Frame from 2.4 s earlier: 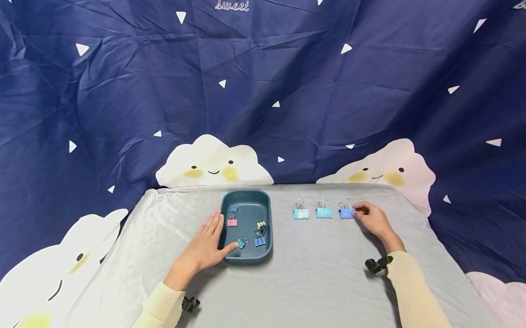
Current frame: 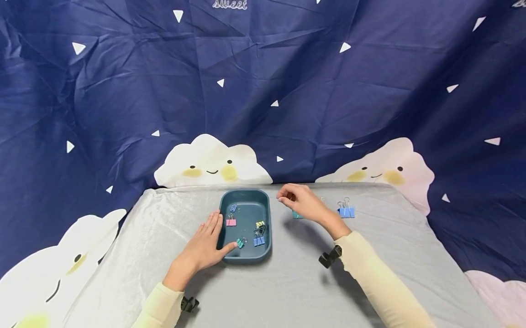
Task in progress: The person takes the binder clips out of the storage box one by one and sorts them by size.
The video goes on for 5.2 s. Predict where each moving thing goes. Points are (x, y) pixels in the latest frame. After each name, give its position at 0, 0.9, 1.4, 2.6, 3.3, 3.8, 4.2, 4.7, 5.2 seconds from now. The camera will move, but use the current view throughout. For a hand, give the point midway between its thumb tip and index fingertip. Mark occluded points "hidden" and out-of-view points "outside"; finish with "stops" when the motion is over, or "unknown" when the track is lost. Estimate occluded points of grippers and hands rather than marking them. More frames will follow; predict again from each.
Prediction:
pink binder clip: (231, 221) (231, 221) (231, 221) (232, 227) (235, 223) (236, 223) (238, 218) (243, 216) (249, 214)
right hand: (284, 199) (253, 204) (243, 211) (238, 222) (244, 223) (244, 221) (244, 217) (250, 214) (256, 212)

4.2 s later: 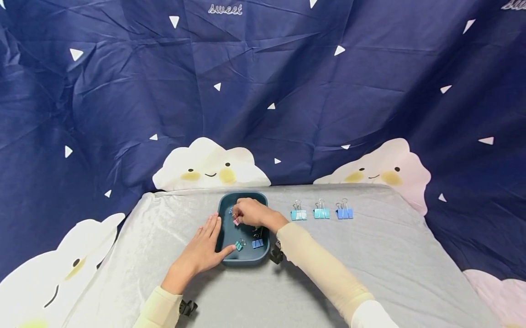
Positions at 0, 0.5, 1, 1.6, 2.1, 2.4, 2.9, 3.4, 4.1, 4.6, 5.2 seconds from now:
pink binder clip: (237, 220) (241, 218) (247, 216) (256, 215) (265, 214) (271, 213) (282, 211) (291, 215) (302, 221) (302, 228) (302, 235)
right hand: (243, 219) (248, 216) (255, 213) (263, 212) (272, 212) (279, 211) (291, 211) (298, 215) (310, 221) (311, 226) (312, 233)

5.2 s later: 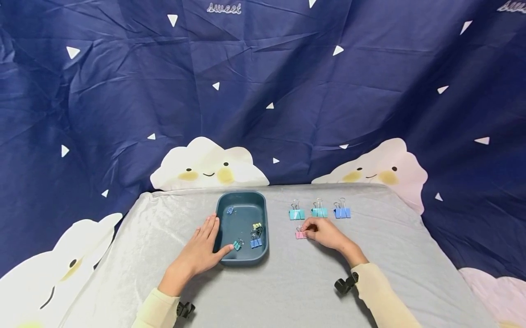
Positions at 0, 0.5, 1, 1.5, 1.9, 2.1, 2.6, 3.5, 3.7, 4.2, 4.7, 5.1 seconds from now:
right hand: (310, 233) (311, 232) (311, 233) (313, 231) (310, 225) (300, 224) (274, 219) (262, 228) (262, 229) (260, 229) (256, 226) (255, 225)

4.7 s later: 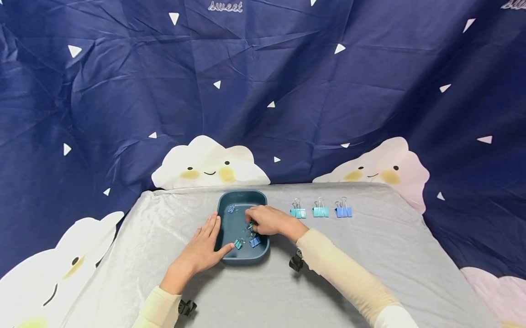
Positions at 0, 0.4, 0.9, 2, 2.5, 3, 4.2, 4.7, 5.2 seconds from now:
medium teal binder clip: (251, 228) (250, 227) (252, 227) (264, 218) (275, 216) (285, 216) (311, 218) (319, 221) (324, 226)
right hand: (257, 225) (256, 224) (259, 223) (272, 214) (283, 213) (294, 213) (321, 217) (328, 220) (334, 223)

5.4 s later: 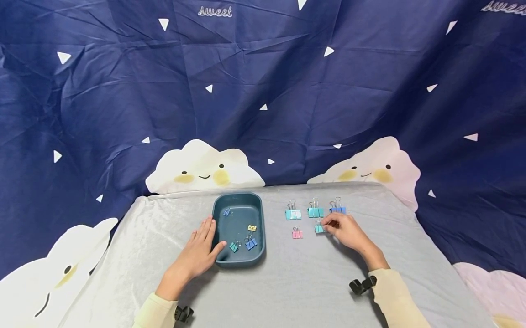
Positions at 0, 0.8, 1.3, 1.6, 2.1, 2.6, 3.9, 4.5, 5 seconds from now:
right hand: (329, 226) (329, 229) (329, 230) (330, 229) (332, 226) (320, 220) (257, 222) (250, 230) (256, 236)

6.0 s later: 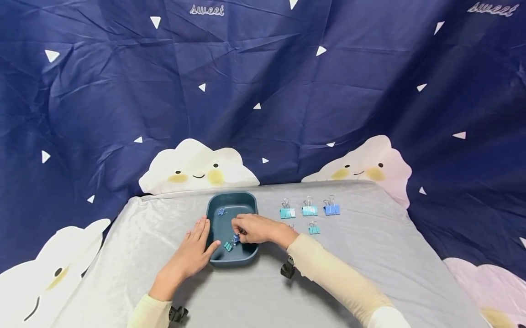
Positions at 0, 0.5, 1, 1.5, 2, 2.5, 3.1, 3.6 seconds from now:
medium blue binder clip: (236, 239) (236, 239) (238, 237) (239, 234) (245, 228) (256, 221) (279, 213) (295, 212)
right hand: (246, 236) (241, 236) (245, 235) (246, 232) (252, 226) (264, 219) (285, 210) (302, 211)

